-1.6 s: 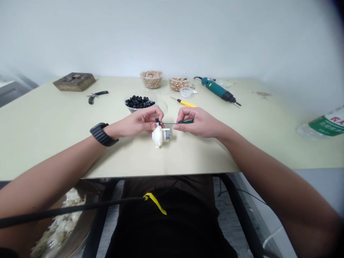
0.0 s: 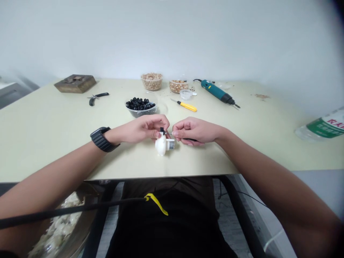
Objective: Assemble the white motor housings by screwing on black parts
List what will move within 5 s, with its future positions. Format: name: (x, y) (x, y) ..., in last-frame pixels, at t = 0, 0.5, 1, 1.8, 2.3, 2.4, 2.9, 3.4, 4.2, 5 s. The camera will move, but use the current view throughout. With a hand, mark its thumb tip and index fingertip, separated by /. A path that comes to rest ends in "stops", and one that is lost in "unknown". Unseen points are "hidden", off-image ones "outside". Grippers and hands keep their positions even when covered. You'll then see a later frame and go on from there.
white motor housing with black part: (163, 145) (164, 128) (163, 125) (158, 118) (158, 118) (157, 118) (156, 119) stops
green-handled screwdriver: (182, 138) (184, 121) (181, 119) (185, 110) (180, 112) (180, 114) (179, 117) stops
left hand: (167, 138)/(164, 132) (163, 120)/(160, 112) (166, 110)/(168, 119) (174, 121)/(163, 116) (173, 121)/(163, 116) (173, 121)/(163, 116) (171, 117)/(161, 115) (170, 117)/(161, 115) (170, 121)/(160, 118) (173, 120)/(161, 117)
right hand: (169, 139)/(181, 141) (168, 138)/(173, 123) (163, 130)/(175, 124) (172, 112)/(178, 116) (173, 116)/(172, 116) (172, 117)/(174, 117) (172, 119)/(178, 120) (173, 119)/(178, 118) (172, 123)/(176, 123) (172, 119)/(178, 121)

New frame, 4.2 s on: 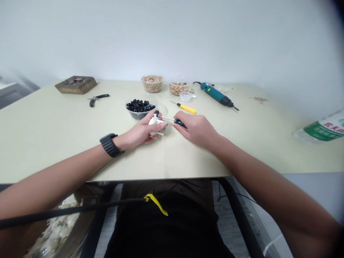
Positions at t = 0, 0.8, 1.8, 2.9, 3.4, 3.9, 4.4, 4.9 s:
left hand: (170, 123)/(160, 120) (173, 123)/(161, 119) (172, 126)/(160, 120) (174, 127)/(162, 121) (174, 128)/(162, 119) (173, 131)/(162, 120) (169, 119)/(162, 119) (164, 111)/(161, 119)

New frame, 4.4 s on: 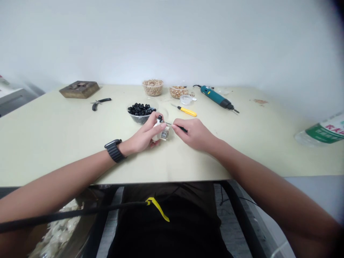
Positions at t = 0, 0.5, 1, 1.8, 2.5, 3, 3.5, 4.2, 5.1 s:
green-handled screwdriver: (177, 127) (177, 127) (175, 128) (178, 126) (175, 127) (174, 126) (174, 128) (174, 128) (183, 120)
left hand: (170, 123)/(163, 123) (165, 115)/(161, 122) (175, 137)/(162, 123) (174, 134)/(163, 122) (173, 138)/(164, 124) (174, 138)/(164, 123) (174, 140)/(166, 125) (174, 139)/(167, 125) (175, 135)/(161, 122)
right hand: (173, 127)/(179, 134) (172, 127)/(177, 134) (172, 129)/(179, 135) (172, 129)/(179, 133) (171, 128)/(179, 137) (173, 128)/(178, 134) (170, 128)/(179, 138) (171, 129)/(179, 136) (176, 121)/(174, 123)

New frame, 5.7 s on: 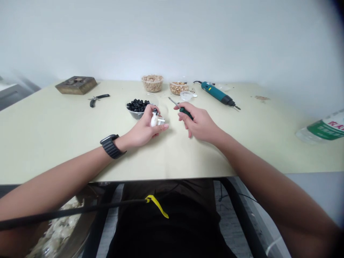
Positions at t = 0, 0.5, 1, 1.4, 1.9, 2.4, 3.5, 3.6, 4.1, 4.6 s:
green-handled screwdriver: (182, 109) (179, 118) (178, 119) (178, 119) (177, 118) (178, 119) (174, 122) stops
left hand: (172, 127)/(159, 115) (174, 127)/(163, 118) (171, 124)/(163, 120) (173, 126)/(164, 121) (172, 124)/(161, 117) (171, 120)/(161, 119) (160, 138)/(157, 118) stops
right hand: (179, 114)/(177, 113) (173, 120)/(173, 122) (172, 120)/(174, 123) (172, 121)/(173, 124) (172, 121)/(173, 124) (172, 120)/(172, 124) (171, 124)/(176, 126) (171, 125)/(177, 127) (171, 124)/(179, 131) (170, 123)/(177, 129)

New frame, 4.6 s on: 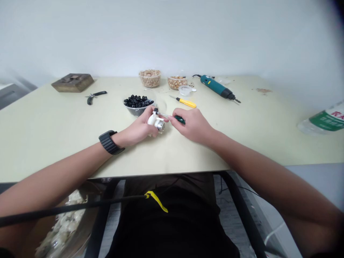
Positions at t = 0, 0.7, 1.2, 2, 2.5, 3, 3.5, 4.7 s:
right hand: (168, 118)/(176, 124) (170, 118)/(176, 123) (173, 115)/(177, 120) (174, 118)/(176, 121) (173, 121)/(178, 126) (172, 121)/(178, 127) (171, 120)/(176, 126) (169, 120)/(181, 129)

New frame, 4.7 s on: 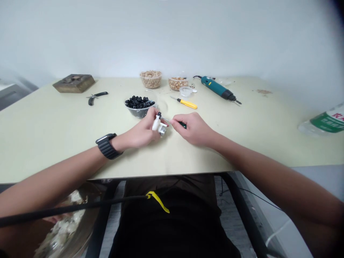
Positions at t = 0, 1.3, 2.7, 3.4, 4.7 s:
right hand: (170, 122)/(182, 131) (166, 121)/(178, 132) (173, 121)/(170, 120) (173, 119)/(169, 120) (171, 122)/(176, 127)

